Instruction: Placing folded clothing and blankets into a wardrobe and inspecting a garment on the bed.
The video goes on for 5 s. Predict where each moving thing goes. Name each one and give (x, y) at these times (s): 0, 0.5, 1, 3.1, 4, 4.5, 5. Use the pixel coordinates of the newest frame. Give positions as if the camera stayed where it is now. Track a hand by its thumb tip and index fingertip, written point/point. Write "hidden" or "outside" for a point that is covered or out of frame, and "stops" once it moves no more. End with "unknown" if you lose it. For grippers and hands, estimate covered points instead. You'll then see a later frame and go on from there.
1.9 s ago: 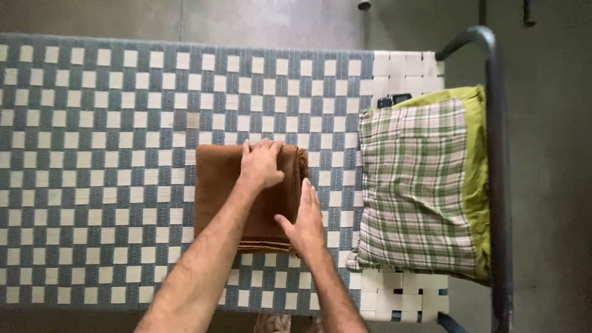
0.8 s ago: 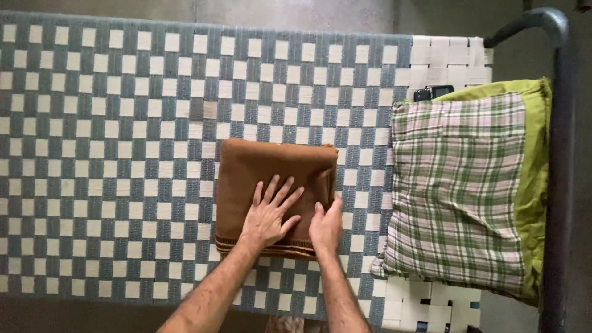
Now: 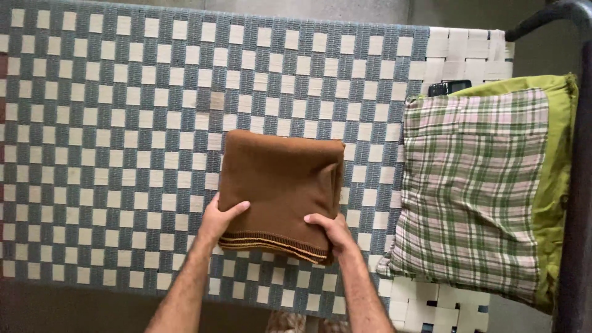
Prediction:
folded brown blanket: (281, 196) (311, 233) outside outside outside outside outside
left hand: (245, 204)/(228, 188) (257, 244)/(251, 233) outside/(459, 275) outside outside unknown
right hand: (307, 218)/(316, 206) (358, 268)/(350, 226) outside outside outside unknown

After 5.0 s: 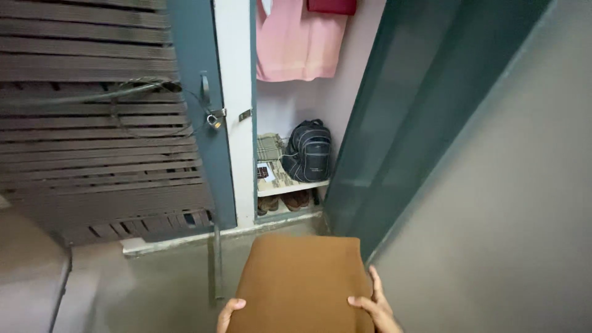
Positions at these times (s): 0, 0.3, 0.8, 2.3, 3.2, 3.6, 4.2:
folded brown blanket: (303, 287) (306, 219) (315, 179) (293, 113) (266, 119) (261, 129) (266, 137)
left hand: (242, 321)/(262, 309) (253, 232)/(265, 230) (271, 197)/(279, 201) (278, 140)/(278, 135) (256, 132)/(255, 127) (259, 148)/(248, 149) (273, 163)/(266, 158)
right hand: (353, 294)/(367, 265) (352, 235)/(354, 209) (353, 194)/(355, 177) (313, 127)/(307, 119) (280, 129)/(276, 122) (276, 147)/(276, 139) (279, 161)/(281, 150)

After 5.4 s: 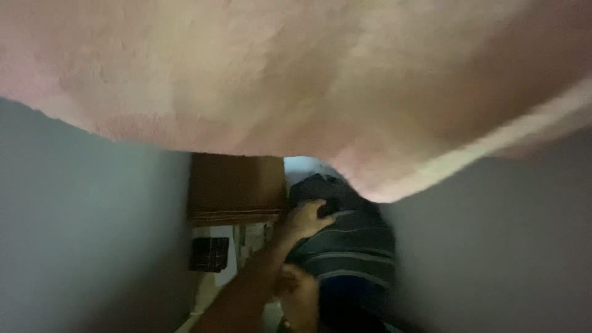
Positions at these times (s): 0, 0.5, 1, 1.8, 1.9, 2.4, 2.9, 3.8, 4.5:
dark backpack: (344, 248) (335, 270) (338, 277) (334, 279) (334, 276) (343, 264) (332, 261) (329, 228) (329, 228)
white garment: hidden hidden hidden hidden hidden hidden hidden (392, 322) outside
left hand: (335, 224)/(324, 200) (329, 238)/(323, 223) (307, 229)/(313, 218) (318, 239)/(313, 226) (321, 240)/(314, 221) (325, 259)/(315, 232) (326, 282)/(325, 276) outside/(352, 282) outside
right hand: (279, 277)/(279, 271) (364, 297)/(376, 281) outside/(363, 331) (368, 277)/(367, 267) (365, 273)/(368, 258) outside/(346, 288) (354, 321)/(369, 277) (381, 325)/(386, 301) outside

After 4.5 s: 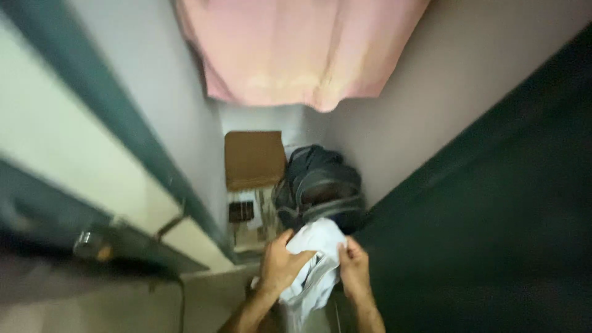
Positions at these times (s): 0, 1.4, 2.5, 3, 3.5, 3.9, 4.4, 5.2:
white garment: (313, 264) outside hidden hidden hidden hidden hidden hidden
left hand: (315, 248)/(303, 237) outside unknown
right hand: (330, 248)/(327, 242) outside unknown

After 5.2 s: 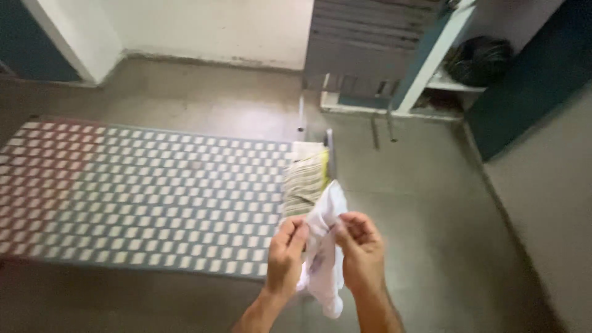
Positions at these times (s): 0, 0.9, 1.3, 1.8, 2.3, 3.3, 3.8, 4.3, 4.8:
white garment: (323, 248) (178, 190) (193, 152) (175, 138) (137, 129) (121, 135) (128, 134) (146, 134) (127, 138)
left hand: (305, 224)/(314, 223) (110, 152)/(113, 148) (108, 109)/(104, 94) (166, 144)/(149, 115) (125, 123)/(138, 129) (109, 118)/(124, 136) (74, 93)/(96, 102) (75, 117)/(79, 114) (86, 98)/(100, 100)
right hand: (333, 229)/(337, 218) (256, 161)/(267, 160) (253, 145)/(246, 145) (198, 113)/(191, 112) (155, 98)/(168, 99) (146, 124)/(144, 126) (158, 133)/(180, 125) (199, 105)/(203, 117) (170, 121)/(171, 91)

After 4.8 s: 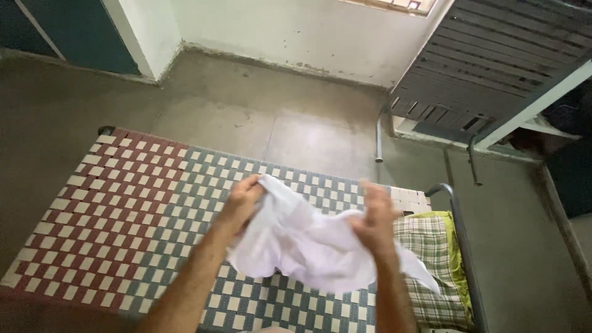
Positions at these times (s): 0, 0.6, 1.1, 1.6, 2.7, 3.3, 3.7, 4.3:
white garment: (310, 242) (291, 239) (296, 264) (301, 269) (308, 242) (309, 249) (309, 276) (312, 247)
left hand: (261, 184)/(269, 180) (273, 184)/(277, 183) (306, 236)/(305, 218) (311, 233)/(307, 218) (254, 184)/(255, 191) (270, 202)/(262, 178) (330, 230)/(332, 221) (296, 191)/(296, 192)
right hand: (354, 217)/(362, 182) (308, 217)/(302, 214) (329, 213)/(318, 208) (319, 226)/(315, 216) (377, 232)/(379, 221) (348, 232)/(345, 228) (340, 233)/(341, 219) (372, 222)/(367, 217)

